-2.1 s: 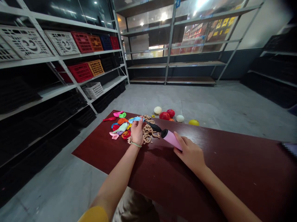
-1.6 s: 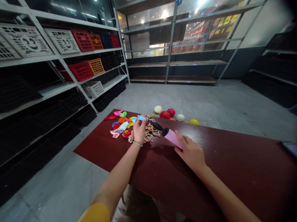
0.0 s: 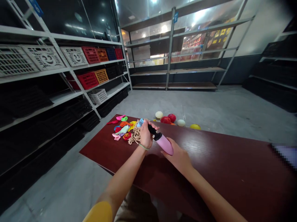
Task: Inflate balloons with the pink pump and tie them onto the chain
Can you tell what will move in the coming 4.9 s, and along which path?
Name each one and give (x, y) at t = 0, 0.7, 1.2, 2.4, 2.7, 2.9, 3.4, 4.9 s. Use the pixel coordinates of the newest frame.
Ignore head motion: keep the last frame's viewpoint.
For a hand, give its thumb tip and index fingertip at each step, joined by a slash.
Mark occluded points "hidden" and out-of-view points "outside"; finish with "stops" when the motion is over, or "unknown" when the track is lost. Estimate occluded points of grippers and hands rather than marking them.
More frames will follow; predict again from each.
pink hand pump: (163, 142) (162, 143) (169, 143) (179, 138) (166, 140) (168, 138) (166, 140) (168, 138)
light blue balloon: (141, 123) (121, 100) (148, 109) (126, 117) (135, 118) (131, 118) (120, 120) (118, 120)
left hand: (146, 119)/(150, 124) (130, 103)/(133, 109) (158, 115)/(158, 123) (139, 118)/(140, 123) (147, 123)/(148, 127) (144, 121)/(146, 126) (135, 122)/(136, 126) (134, 122)/(136, 126)
right hand: (165, 150)/(167, 137) (165, 151)/(165, 141) (168, 150)/(169, 141) (185, 144)/(183, 134) (172, 145)/(172, 136) (175, 143)/(175, 135) (174, 146)/(174, 137) (179, 145)/(177, 137)

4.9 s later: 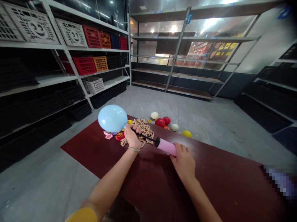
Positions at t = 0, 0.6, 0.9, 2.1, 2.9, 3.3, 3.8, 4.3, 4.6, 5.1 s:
pink hand pump: (166, 146) (174, 146) (164, 148) (171, 147) (167, 147) (162, 149) (171, 148) (160, 149) (170, 149) (161, 149)
light blue balloon: (113, 118) (112, 117) (116, 119) (118, 118) (118, 118) (113, 120) (111, 118) (114, 125) (109, 119) (117, 117)
left hand: (132, 123)/(133, 128) (132, 122)/(133, 127) (134, 125)/(136, 129) (139, 124)/(141, 129) (140, 124)/(141, 129) (137, 124)/(139, 130) (135, 122)/(138, 128) (139, 124)/(143, 129) (135, 121)/(138, 128) (137, 123)/(141, 128)
right hand: (175, 154)/(175, 145) (182, 152)/(181, 143) (171, 154)/(172, 145) (179, 152)/(178, 144) (175, 154)/(175, 146) (171, 155)/(173, 149) (180, 154)/(180, 146) (167, 158)/(167, 149) (178, 155)/(177, 146) (169, 158)/(170, 152)

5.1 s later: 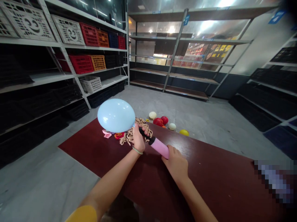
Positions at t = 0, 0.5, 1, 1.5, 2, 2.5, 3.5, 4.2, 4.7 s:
pink hand pump: (160, 147) (164, 146) (159, 147) (164, 143) (153, 150) (155, 150) stops
light blue balloon: (116, 115) (109, 113) (124, 109) (91, 118) (126, 103) (154, 111) (167, 126) (172, 124) (168, 118)
left hand: (136, 122)/(140, 127) (133, 121)/(134, 125) (140, 124)/(143, 129) (122, 115)/(123, 120) (142, 122)/(142, 127) (149, 133)/(148, 137) (149, 136)/(149, 140) (150, 130)/(149, 135) (148, 131)/(147, 132)
right hand: (167, 155)/(168, 149) (172, 153)/(171, 146) (164, 154)/(164, 143) (169, 153)/(170, 143) (162, 157)/(158, 147) (161, 157)/(160, 146) (152, 138)/(149, 130) (156, 132)/(154, 131) (155, 132)/(146, 129)

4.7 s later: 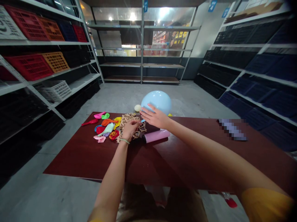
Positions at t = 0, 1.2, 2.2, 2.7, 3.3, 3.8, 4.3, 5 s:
light blue balloon: (156, 105) (153, 112) (148, 109) (143, 105) (140, 106) (144, 109) (145, 111) (148, 113)
short beige cord: hidden (152, 120) (144, 123) (143, 123) (141, 122) (142, 123) (145, 124) (142, 120)
left hand: (141, 122)/(140, 123) (139, 121)/(139, 121) (137, 120)/(138, 120) (138, 118)/(138, 119) (138, 119)/(138, 120) (136, 120)/(136, 118) (145, 122)/(146, 122) (141, 119)/(140, 123)
right hand: (148, 121)/(139, 121) (155, 113)/(155, 114) (145, 118)/(144, 119) (143, 119)/(143, 120) (142, 118)/(140, 120) (148, 120)/(146, 121) (150, 117)/(147, 117) (150, 119)/(144, 118)

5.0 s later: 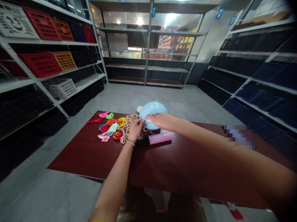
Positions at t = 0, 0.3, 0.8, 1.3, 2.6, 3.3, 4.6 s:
light blue balloon: (153, 115) (155, 116) (153, 115) (163, 117) (165, 118) (163, 115) (156, 116)
short beige cord: (147, 121) (149, 122) (149, 124) (148, 124) (153, 122) (151, 125) (149, 132)
left hand: (146, 120)/(145, 125) (148, 121)/(147, 125) (149, 121)/(147, 126) (156, 129)/(153, 132) (154, 125)/(153, 127) (154, 126)/(152, 127) (149, 130)/(149, 128)
right hand: (155, 121)/(149, 120) (156, 119)/(154, 120) (153, 122)/(154, 120) (148, 121)/(151, 122) (158, 122)/(157, 123) (159, 127)/(156, 127) (157, 128)/(155, 128)

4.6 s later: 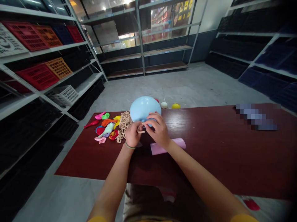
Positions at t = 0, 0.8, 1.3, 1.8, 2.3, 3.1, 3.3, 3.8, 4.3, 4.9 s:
light blue balloon: (146, 110) (143, 110) (146, 109) (148, 109) (147, 109) (150, 109) (150, 109) (151, 79) (158, 86) hidden
short beige cord: (141, 129) (141, 131) (140, 128) (139, 125) (138, 126) (140, 126) (140, 126) (145, 91) hidden hidden
left hand: (143, 126)/(142, 124) (141, 127)/(141, 126) (141, 125)/(141, 123) (141, 122)/(141, 121) (140, 122)/(140, 121) (142, 123)/(142, 122) (142, 122)/(142, 121) (145, 124)/(138, 111) (132, 117)/(134, 114) (113, 139)/(113, 134)
right hand: (147, 124)/(145, 125) (147, 124)/(143, 124) (149, 123)/(147, 125) (148, 124)/(148, 120) (148, 125)/(150, 123) (150, 125)/(151, 126) (150, 124)/(151, 126) (151, 121)/(151, 122) (150, 123)/(150, 125) (138, 141)/(139, 144)

